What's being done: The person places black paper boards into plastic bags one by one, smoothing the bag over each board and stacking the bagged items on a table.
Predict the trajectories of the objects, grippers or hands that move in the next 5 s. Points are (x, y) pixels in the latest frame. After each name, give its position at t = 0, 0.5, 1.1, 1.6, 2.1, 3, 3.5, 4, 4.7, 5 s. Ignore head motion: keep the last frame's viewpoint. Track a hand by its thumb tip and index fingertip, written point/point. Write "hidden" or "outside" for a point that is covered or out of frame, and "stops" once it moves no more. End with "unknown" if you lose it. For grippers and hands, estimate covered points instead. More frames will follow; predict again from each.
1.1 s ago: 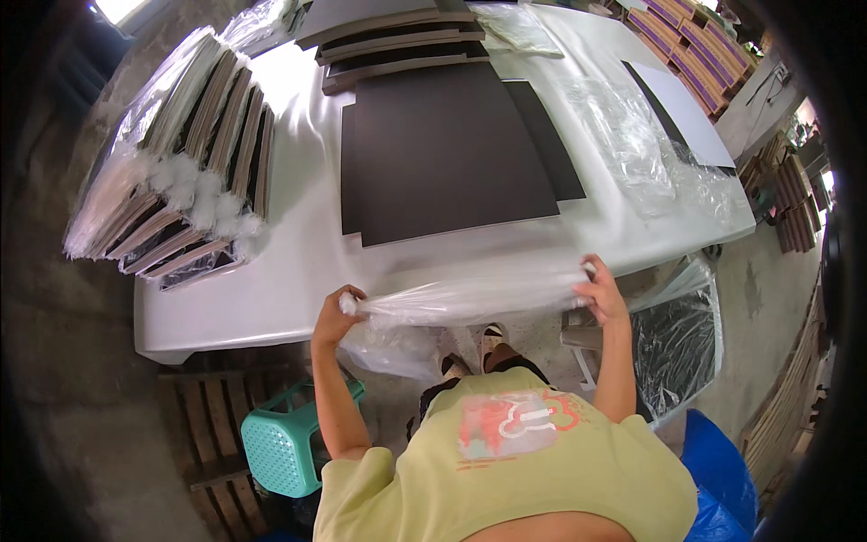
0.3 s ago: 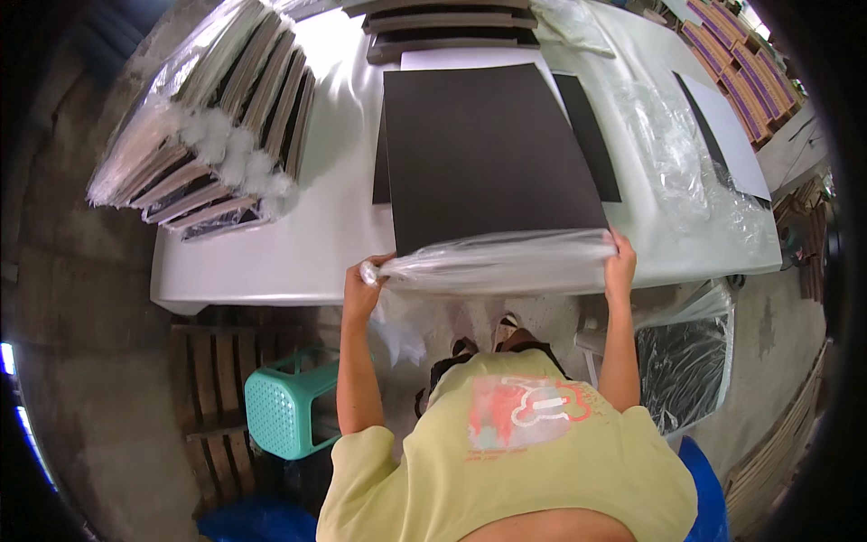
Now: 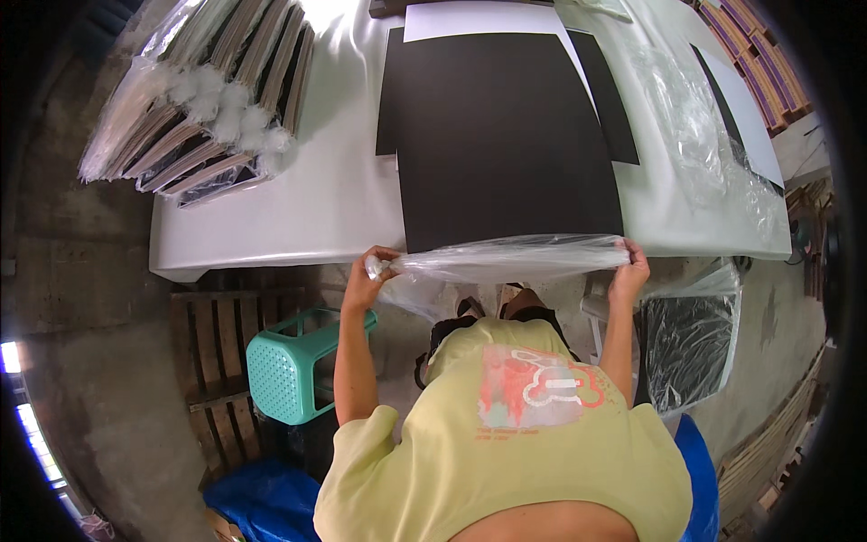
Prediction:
black paper board with white back: (504, 142) (508, 138) (508, 128) (511, 128) (509, 187) (497, 208) (518, 272) (672, 265) (722, 356) (701, 347)
clear plastic bag: (504, 257) (517, 247) (507, 226) (517, 204) (500, 282) (493, 284) (517, 284) (664, 276) (721, 360) (701, 349)
bunch of clear plastic bags: (410, 294) (395, 293) (391, 279) (383, 274) (383, 295) (393, 312) (388, 283) (536, 268) (725, 230) (700, 222)
left hand: (394, 272)/(395, 253) (400, 254)/(399, 240) (398, 247)/(394, 227) (419, 181)/(401, 171) (387, 253)/(381, 242) (390, 277)/(387, 265) (392, 269)/(387, 258) (576, 196)/(598, 205) (692, 290)/(691, 292) (665, 295)/(660, 289)
right hand: (616, 243)/(621, 238) (629, 248)/(627, 239) (619, 213)/(619, 206) (620, 188)/(622, 178) (601, 281)/(606, 274) (600, 285)/(603, 278) (620, 291)/(626, 289) (769, 321)/(771, 318) (669, 457)/(673, 460) (635, 424)/(639, 423)

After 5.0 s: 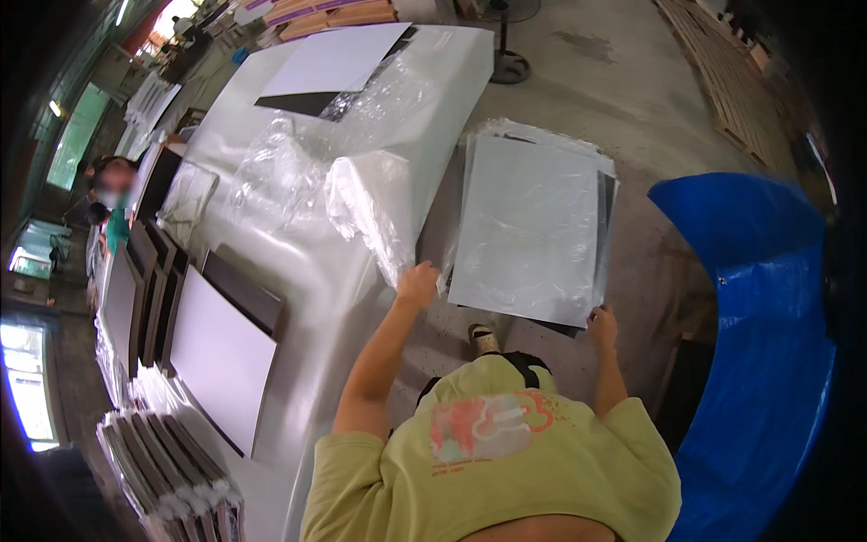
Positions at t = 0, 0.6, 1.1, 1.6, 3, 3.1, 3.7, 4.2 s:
black paper board with white back: (528, 224) (513, 241) stops
clear plastic bag: (528, 228) (512, 241) stops
bunch of clear plastic bags: (374, 210) (362, 408) (322, 471) (312, 485) (309, 492) (303, 491) (279, 464) (284, 520)
left hand: (437, 277)/(430, 279) (335, 419)/(355, 398) (304, 467)/(306, 460) (282, 482)/(285, 469) (288, 513)/(293, 509) (285, 510)/(290, 504) (274, 496)/(275, 496) (265, 520)/(248, 512)
right hand: (592, 320)/(594, 315) (385, 408)/(372, 390) (297, 452)/(300, 449) (276, 469)/(275, 462) (274, 466)/(287, 469) (267, 463)/(279, 468) (243, 382)/(244, 391) (261, 468)/(258, 469)

